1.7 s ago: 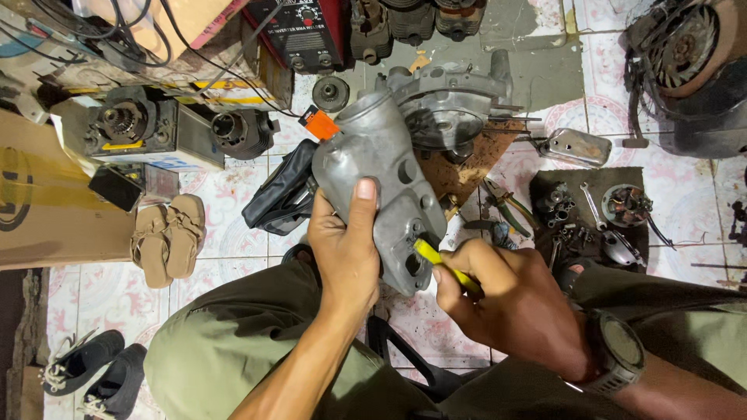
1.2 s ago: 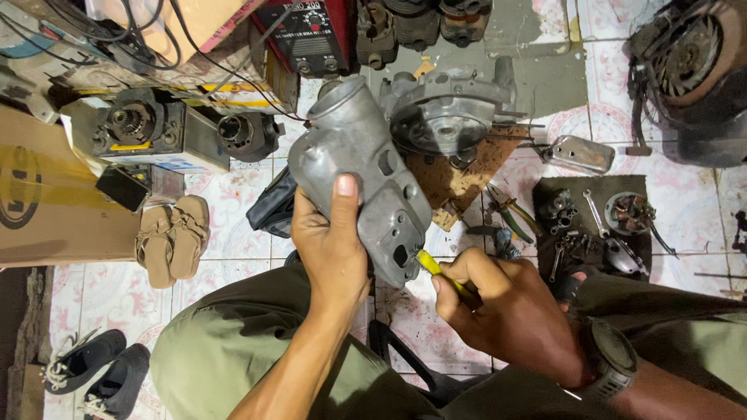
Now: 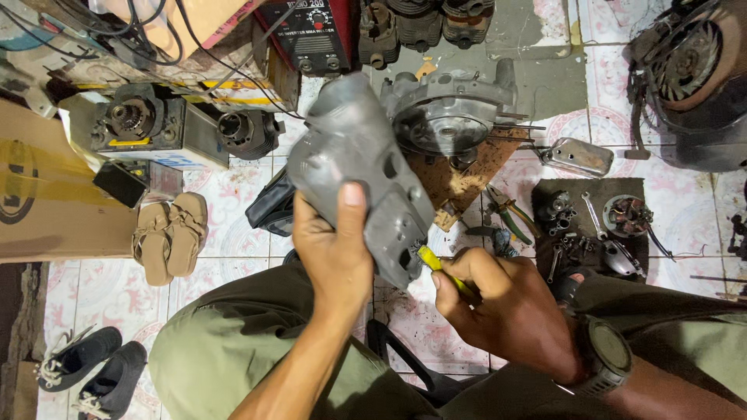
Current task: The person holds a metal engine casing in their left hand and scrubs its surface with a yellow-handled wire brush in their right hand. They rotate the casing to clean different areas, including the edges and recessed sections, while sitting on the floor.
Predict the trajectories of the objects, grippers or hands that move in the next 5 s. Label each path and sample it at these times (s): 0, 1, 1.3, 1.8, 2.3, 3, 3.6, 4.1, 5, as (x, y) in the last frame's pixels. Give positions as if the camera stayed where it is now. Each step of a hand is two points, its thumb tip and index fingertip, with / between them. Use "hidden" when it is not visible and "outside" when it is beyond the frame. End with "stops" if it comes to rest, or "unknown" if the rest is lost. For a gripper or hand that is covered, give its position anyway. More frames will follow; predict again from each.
grey metal engine casing with round neck: (362, 177) (359, 175) (374, 188) (368, 184) (382, 192) (376, 190) (355, 179) (368, 187) (379, 190)
left hand: (350, 190)/(338, 177) (342, 185)/(328, 165) (361, 193)/(353, 186) (354, 192)/(341, 175) (369, 196)/(361, 187) (364, 196)/(355, 190) (335, 188)/(330, 175) (354, 195)/(341, 179) (362, 192)/(357, 184)

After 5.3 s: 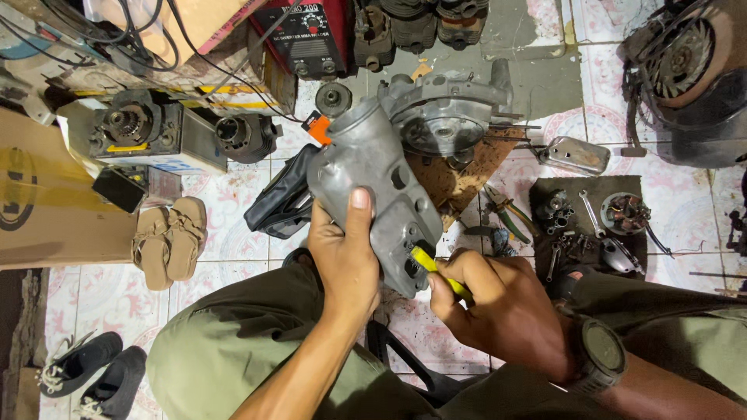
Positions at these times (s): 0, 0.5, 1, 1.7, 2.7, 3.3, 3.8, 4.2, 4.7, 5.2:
grey metal engine casing with round neck: (375, 194) (355, 184) (355, 183) (362, 187) (390, 205) (404, 207) stops
yellow-handled wire brush: (440, 271) (437, 274) (440, 272) (445, 269) (500, 244) (516, 216) (513, 220) (513, 223) (526, 212) (507, 230)
left hand: (359, 193)/(351, 179) (334, 189)/(332, 180) (331, 189)/(331, 178) (340, 192)/(341, 188) (356, 181)/(374, 184) (371, 173)/(395, 175) (374, 173)/(395, 174) (373, 173)/(399, 177) (378, 170)/(402, 171) (369, 172)/(393, 173)
right hand: (435, 282)/(451, 279) (435, 284)/(448, 282) (436, 283)/(451, 281) (442, 280)/(455, 276) (462, 266)/(457, 251) (520, 250)/(472, 241) (516, 249)/(469, 251) (516, 264)/(471, 253) (529, 250)/(478, 242) (481, 281)/(457, 263)

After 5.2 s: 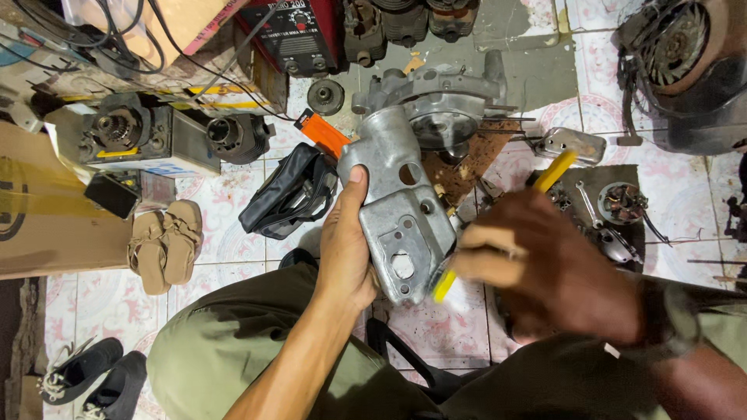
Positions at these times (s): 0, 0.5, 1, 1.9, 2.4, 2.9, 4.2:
grey metal engine casing with round neck: (394, 204) (390, 204) (387, 202) (380, 202) (396, 211) (397, 208) (379, 200)
yellow-handled wire brush: (500, 229) (487, 241) (497, 232) (497, 237) (501, 224) (489, 233) (493, 228)
left hand: (358, 173)/(383, 172) (353, 175)/(373, 184) (347, 177)/(365, 180) (340, 176)/(358, 189) (378, 189)/(410, 189) (380, 192)/(394, 192) (382, 194)/(360, 179)
right hand: (474, 280)/(449, 264) (486, 291)/(441, 279) (483, 287)/(446, 265) (478, 285)/(444, 273) (507, 273)/(455, 250) (485, 272)/(442, 255) (492, 266)/(451, 263)

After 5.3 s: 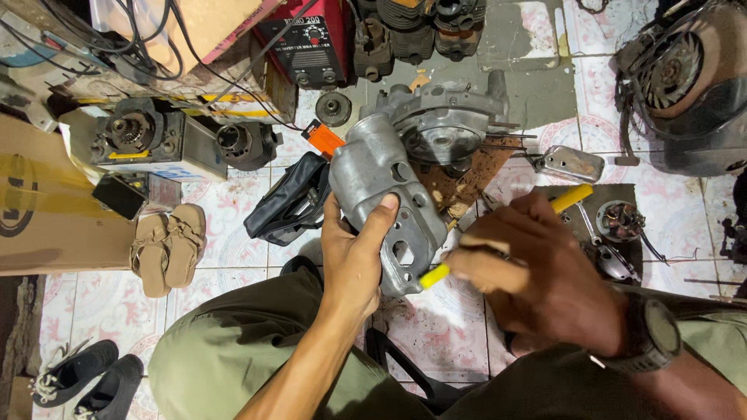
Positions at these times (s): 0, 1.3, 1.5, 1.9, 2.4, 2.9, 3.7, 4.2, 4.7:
grey metal engine casing with round neck: (386, 201) (386, 202) (393, 204) (402, 209) (403, 209) (404, 209) (398, 204) (381, 191) (366, 186)
yellow-handled wire brush: (500, 238) (498, 241) (507, 226) (511, 226) (517, 211) (503, 230) (495, 241) (449, 282) (438, 277)
left hand: (387, 199)/(364, 185) (386, 202)/(366, 182) (392, 204)/(375, 193) (403, 210)/(389, 189) (403, 209)/(391, 189) (404, 206)/(391, 183) (383, 190)/(377, 186) (363, 184)/(356, 172) (360, 194)/(343, 183)
right hand: (491, 271)/(452, 263) (478, 271)/(449, 270) (502, 253)/(466, 260) (500, 258)/(465, 261) (523, 253)/(471, 235) (480, 257)/(459, 262) (469, 276)/(447, 268) (444, 293)/(436, 276) (432, 282)/(442, 286)

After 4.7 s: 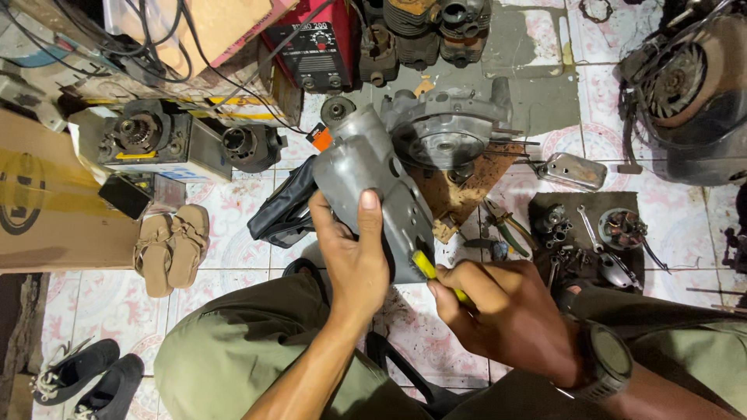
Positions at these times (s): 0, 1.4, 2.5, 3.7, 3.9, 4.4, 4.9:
grey metal engine casing with round neck: (372, 190) (380, 190) (377, 191) (375, 187) (402, 197) (436, 224) (437, 225)
yellow-handled wire brush: (442, 281) (437, 288) (433, 288) (435, 292) (448, 266) (523, 231) (524, 230)
left hand: (366, 198)/(349, 187) (377, 222)/(353, 193) (371, 230)/(351, 204) (367, 227)/(346, 198) (385, 225)/(375, 214) (408, 213)/(416, 195) (413, 215)/(416, 201)
right hand: (436, 286)/(446, 290) (435, 301)/(449, 296) (432, 301)/(446, 296) (433, 309)/(448, 300) (449, 287)/(455, 272) (518, 282)/(473, 244) (477, 258)/(466, 252)

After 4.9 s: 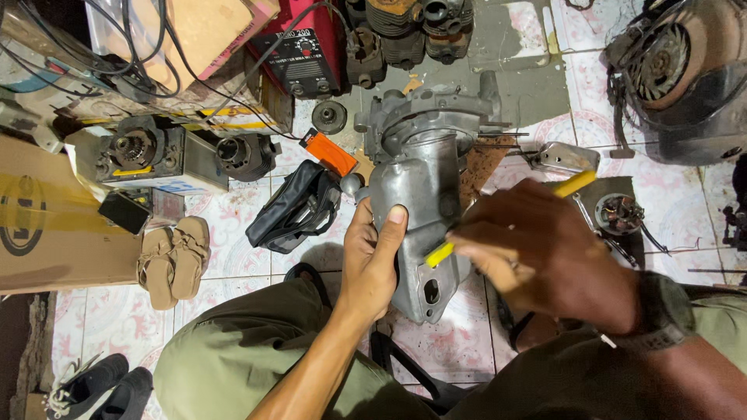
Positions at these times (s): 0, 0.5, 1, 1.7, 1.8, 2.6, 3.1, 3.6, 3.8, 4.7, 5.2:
grey metal engine casing with round neck: (421, 220) (425, 223) (430, 231) (433, 235) (435, 233) (397, 208) (412, 222) stops
yellow-handled wire brush: (504, 220) (500, 226) (516, 217) (503, 223) (493, 230) (508, 222) (510, 206) (490, 226) (499, 215) (501, 210) (493, 220)
left hand: (397, 212)/(401, 198) (404, 214)/(407, 208) (410, 220)/(413, 212) (414, 220)/(418, 205) (416, 220)/(422, 207) (385, 206)/(388, 193) (394, 206)/(404, 204) (400, 208)/(406, 201) stops
right hand: (461, 251)/(449, 245) (464, 258)/(453, 253) (495, 272)/(465, 253) (487, 275)/(455, 260) (479, 285)/(450, 257) (473, 250)/(467, 236) (509, 252)/(458, 230) (475, 270)/(459, 266) (500, 262)/(464, 255) (495, 264)/(474, 263) (480, 276)/(468, 267)

